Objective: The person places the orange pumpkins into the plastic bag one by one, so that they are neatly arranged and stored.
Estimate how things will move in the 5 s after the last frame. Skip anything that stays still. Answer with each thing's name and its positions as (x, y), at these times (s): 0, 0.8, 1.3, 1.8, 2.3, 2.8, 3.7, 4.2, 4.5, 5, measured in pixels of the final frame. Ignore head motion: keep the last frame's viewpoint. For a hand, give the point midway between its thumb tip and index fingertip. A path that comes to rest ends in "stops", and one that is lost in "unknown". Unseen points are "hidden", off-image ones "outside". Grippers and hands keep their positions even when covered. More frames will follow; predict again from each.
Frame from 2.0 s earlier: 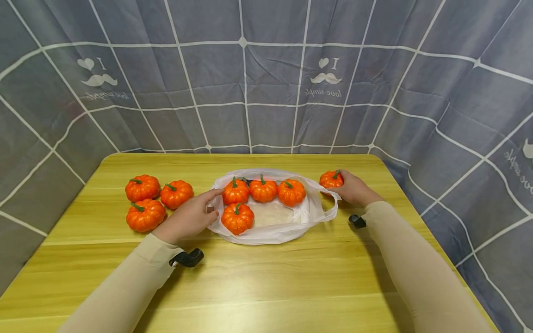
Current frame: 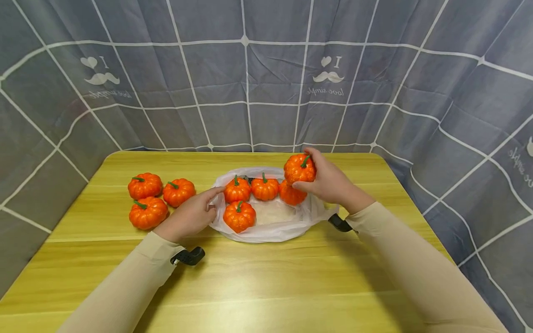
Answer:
small orange pumpkin: (300, 169) (270, 209) stops
left hand: (218, 198) (217, 198) (217, 199) (218, 199) (219, 199) (218, 198) (217, 197) (211, 194) (198, 190) (166, 187)
right hand: (296, 168) (266, 206) (266, 211) (265, 212) unknown

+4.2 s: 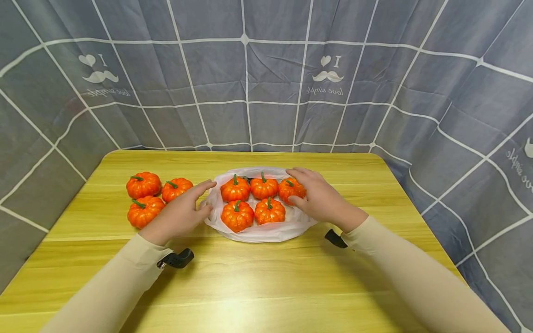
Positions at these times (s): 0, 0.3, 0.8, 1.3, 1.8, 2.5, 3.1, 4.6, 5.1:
small orange pumpkin: (145, 212) (145, 212) (145, 212) (145, 212) (145, 212) (151, 209) (152, 209) (190, 187) (233, 183)
left hand: (210, 194) (197, 190) (165, 187) (155, 194) (155, 200) (151, 202) (151, 206) (189, 186) (231, 181)
right hand: (285, 185) (299, 183) (312, 187) (316, 191) (315, 194) (314, 194) stops

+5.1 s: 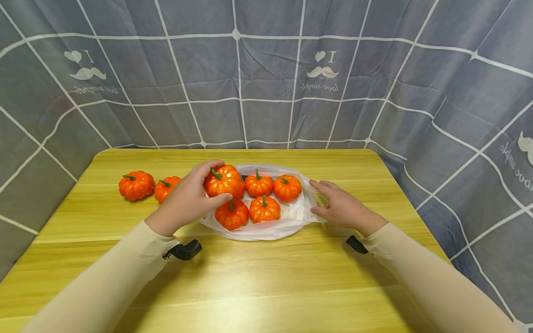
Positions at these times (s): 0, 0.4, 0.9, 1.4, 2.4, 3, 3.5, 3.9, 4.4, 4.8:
small orange pumpkin: (224, 183) (257, 186) (284, 192) (292, 197) (295, 204) (295, 207) (294, 208) stops
left hand: (225, 180) (260, 183) (286, 190) (295, 195) (298, 203) (297, 209) (294, 204) (292, 206) (289, 204) (286, 198)

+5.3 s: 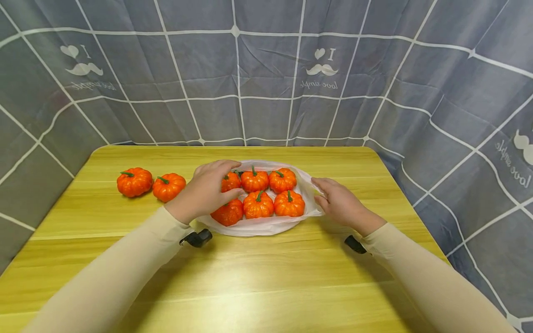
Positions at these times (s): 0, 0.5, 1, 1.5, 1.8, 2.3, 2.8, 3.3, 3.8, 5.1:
small orange pumpkin: (169, 187) (169, 187) (169, 187) (169, 187) (169, 187) (172, 187) (172, 186) (172, 187) (172, 187) (190, 173)
left hand: (240, 178) (192, 170) (178, 174) (174, 179) (174, 180) (172, 180) (172, 185) (173, 185) (172, 185) (192, 172)

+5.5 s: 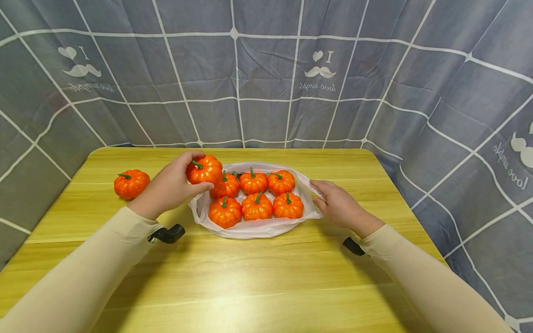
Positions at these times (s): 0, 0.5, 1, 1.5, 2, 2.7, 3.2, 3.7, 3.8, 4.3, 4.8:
small orange pumpkin: (204, 172) (226, 175) (236, 180) (240, 184) stops
left hand: (206, 170) (228, 174) (237, 179) (242, 184) stops

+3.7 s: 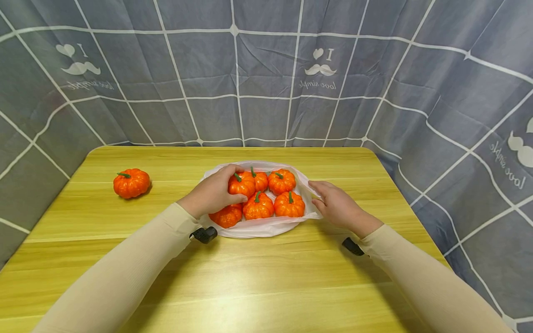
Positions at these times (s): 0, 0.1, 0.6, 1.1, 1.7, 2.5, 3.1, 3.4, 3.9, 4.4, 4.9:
left hand: (243, 186) (243, 186) (244, 186) (243, 185) (217, 159) (139, 157) (133, 170) (130, 172) (132, 177) stops

